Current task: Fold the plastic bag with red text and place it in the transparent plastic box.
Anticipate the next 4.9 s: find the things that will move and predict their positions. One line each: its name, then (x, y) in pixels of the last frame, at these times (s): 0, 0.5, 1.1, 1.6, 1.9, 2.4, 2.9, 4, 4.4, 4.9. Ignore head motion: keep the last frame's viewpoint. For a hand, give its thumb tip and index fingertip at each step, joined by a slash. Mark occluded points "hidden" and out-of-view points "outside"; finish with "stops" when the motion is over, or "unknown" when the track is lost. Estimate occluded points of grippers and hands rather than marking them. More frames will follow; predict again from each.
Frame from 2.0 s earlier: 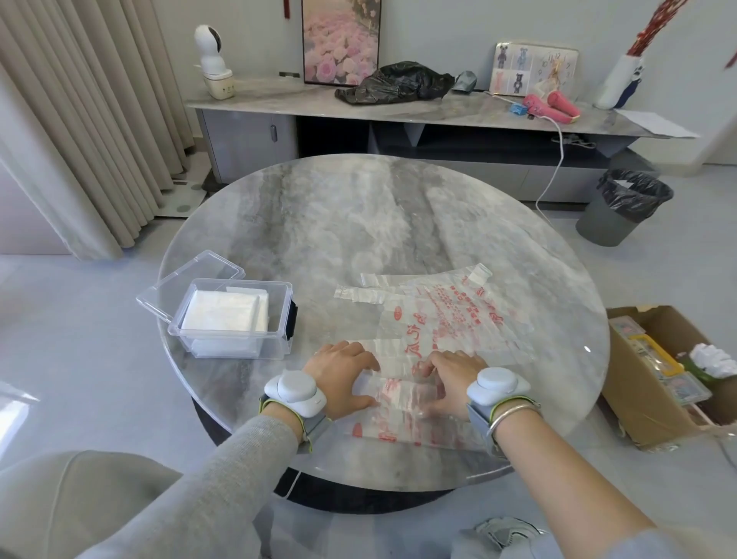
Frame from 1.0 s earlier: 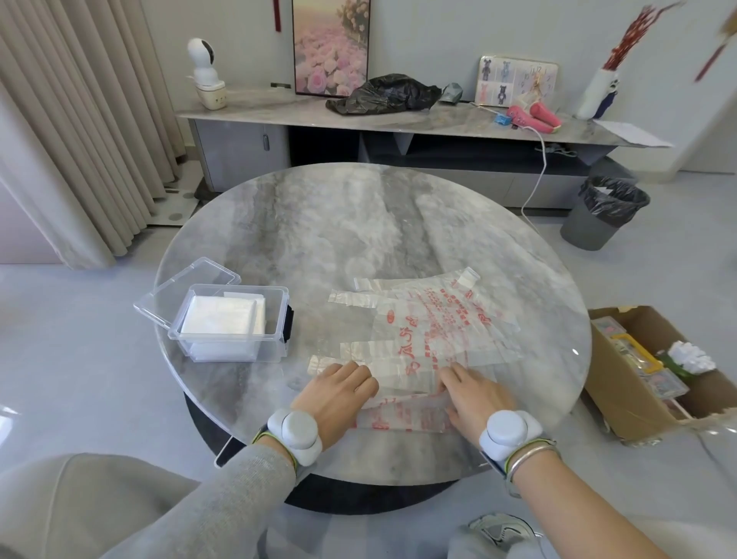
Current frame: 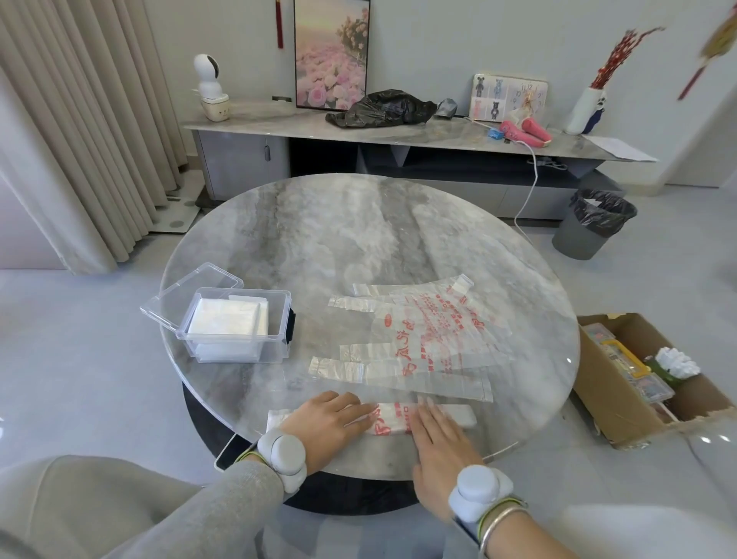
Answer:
clear plastic bag with red text: (386, 418) (380, 420) (380, 419) (387, 421) (383, 430) (356, 388) (358, 378) (353, 376) (353, 373) (353, 385)
left hand: (337, 445)/(367, 428) (338, 450)/(373, 431) (333, 439)/(352, 432) (370, 413)/(367, 394) (363, 424)/(359, 418) (360, 376)/(346, 382) (362, 371)/(351, 378) (335, 403)/(333, 392) (317, 364)/(322, 375) (373, 393)/(334, 378)
right hand: (416, 450)/(417, 408) (377, 456)/(395, 448) (433, 409)/(444, 384) (425, 415)/(440, 382) (423, 438)/(438, 433) (383, 461)/(383, 392) (366, 434)/(354, 414) (351, 406)/(360, 413) (351, 418)/(347, 420) (375, 434)/(348, 446)

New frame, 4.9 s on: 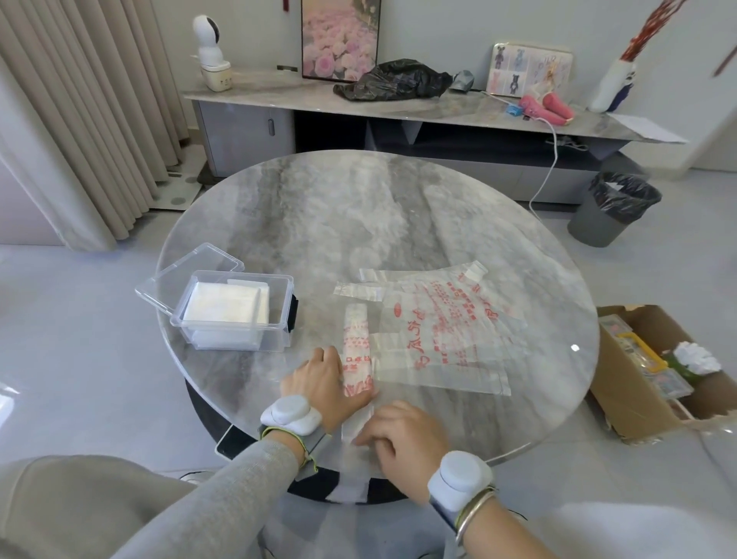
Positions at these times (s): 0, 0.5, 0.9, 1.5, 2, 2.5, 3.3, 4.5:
clear plastic bag with red text: (358, 378) (357, 382) (363, 395) (373, 379) (381, 396) (368, 386) (383, 389) (381, 401)
left hand: (379, 387)/(338, 370) (344, 375)/(341, 351) (358, 373)/(358, 384) (369, 378)/(372, 375) (375, 401)/(366, 364) (295, 362)/(326, 317) (352, 396)/(353, 378) (349, 395)/(343, 377)
right hand: (381, 432)/(352, 442) (381, 400)/(381, 390) (369, 384)/(363, 392) (384, 374)/(382, 389) (397, 397)/(404, 410) (399, 450)/(404, 412) (404, 418)/(425, 411) (405, 409)/(425, 409)

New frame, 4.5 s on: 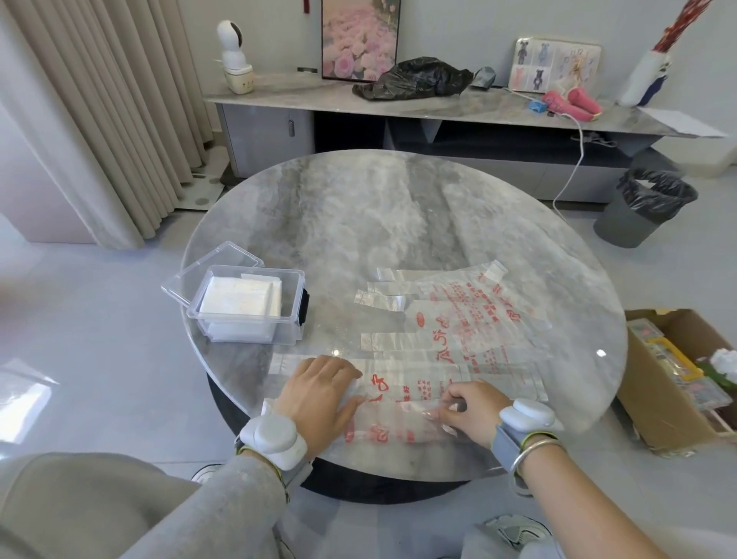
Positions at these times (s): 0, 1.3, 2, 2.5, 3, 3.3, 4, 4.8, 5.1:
clear plastic bag with red text: (397, 401) (407, 399) (393, 402) (390, 409) (391, 415) (389, 422) (370, 430) (383, 432) (391, 414)
left hand: (365, 394)/(359, 376) (393, 468)/(394, 406) (369, 389)/(369, 342) (365, 390)/(358, 358) (340, 425)/(355, 404) (358, 421)/(371, 397) (308, 395)/(308, 386) (387, 417)/(380, 398) (392, 398)/(382, 393)
right hand: (422, 410)/(442, 411) (449, 402)/(447, 434) (406, 394)/(410, 346) (408, 397)/(419, 368) (428, 418)/(421, 396) (428, 401)/(414, 387) (407, 439)/(411, 434) (408, 445)/(414, 446) (417, 401)/(434, 413)

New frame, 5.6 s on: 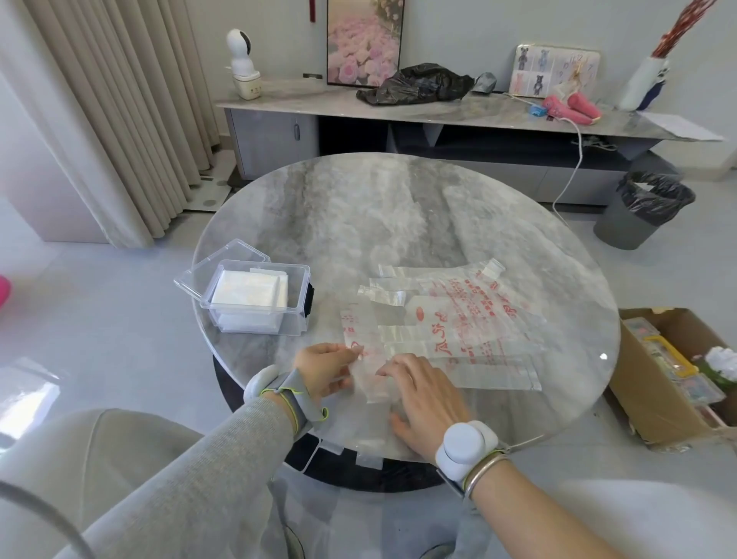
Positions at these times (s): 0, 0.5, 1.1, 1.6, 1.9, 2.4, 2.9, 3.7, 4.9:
left hand: (363, 347)/(356, 352) (361, 346)/(365, 353) (356, 365)/(341, 350) (349, 418)/(354, 393) (352, 424)/(352, 403) (364, 431)/(352, 416) (373, 399)/(355, 411) (371, 420)/(357, 417) (358, 413)/(366, 396)
right hand: (402, 421)/(383, 378) (381, 409)/(370, 370) (395, 423)/(361, 405) (399, 425)/(360, 386) (404, 432)/(359, 396) (387, 432)/(375, 409) (389, 406)/(397, 411) (382, 389)/(385, 396) (378, 411)/(376, 373)

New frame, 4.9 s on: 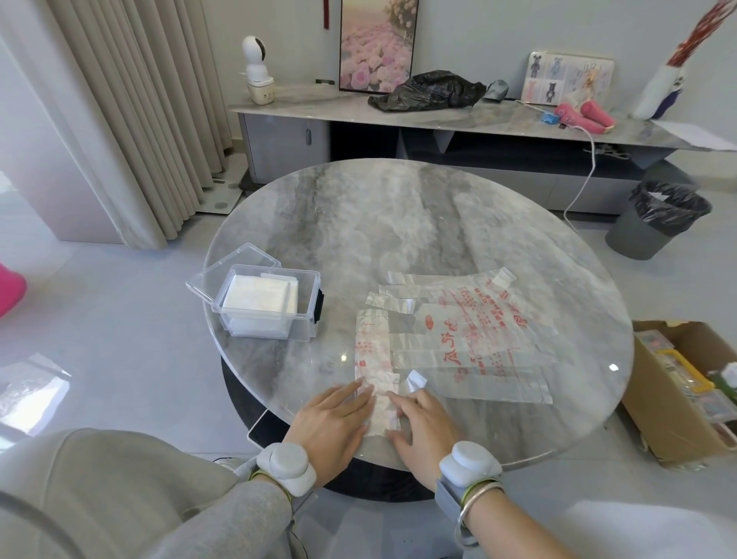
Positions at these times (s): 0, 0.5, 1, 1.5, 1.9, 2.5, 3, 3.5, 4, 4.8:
clear plastic bag with red text: (375, 371) (375, 369) (377, 369) (376, 381) (384, 392) (381, 395) (384, 398) (385, 393) (383, 393) (379, 402)
left hand: (366, 422)/(375, 404) (363, 427)/(377, 396) (349, 415)/(376, 391) (366, 420)/(368, 403) (363, 409)/(366, 407) (368, 389)/(358, 397) (365, 407)/(371, 374) (368, 406)/(372, 376) (354, 427)/(370, 400) (366, 392)/(356, 396)
right hand: (387, 421)/(385, 382) (388, 457)/(388, 429) (395, 427)/(390, 428) (400, 401)/(399, 406) (399, 379)/(405, 379) (394, 404)/(400, 387) (393, 400)/(403, 381) (390, 428)/(386, 414) (397, 410)/(390, 410) (384, 400)/(389, 389)

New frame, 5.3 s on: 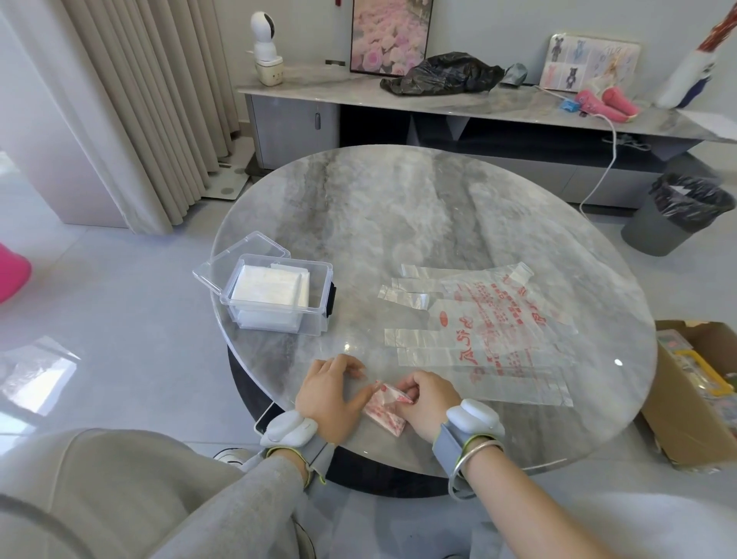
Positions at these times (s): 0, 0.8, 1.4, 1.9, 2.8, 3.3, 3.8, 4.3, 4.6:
clear plastic bag with red text: (388, 408) (383, 380) (379, 345) (366, 356) (332, 281) (313, 292) (311, 297) (311, 301) (309, 303)
left hand: (381, 381)/(364, 367) (373, 381)/(367, 378) (284, 299)/(304, 284) (283, 314)/(304, 296) (304, 333)/(305, 307) (297, 333)/(283, 305) (300, 331)/(287, 299) (295, 332)/(289, 298) (291, 331)/(288, 297)
right hand: (387, 402)/(396, 388) (388, 379)/(394, 372) (387, 357)/(391, 355) (378, 364)/(383, 364) (339, 282)/(344, 281) (324, 289)/(325, 289) (313, 284)/(319, 269) (311, 293)/(307, 294) (311, 288)/(307, 292)

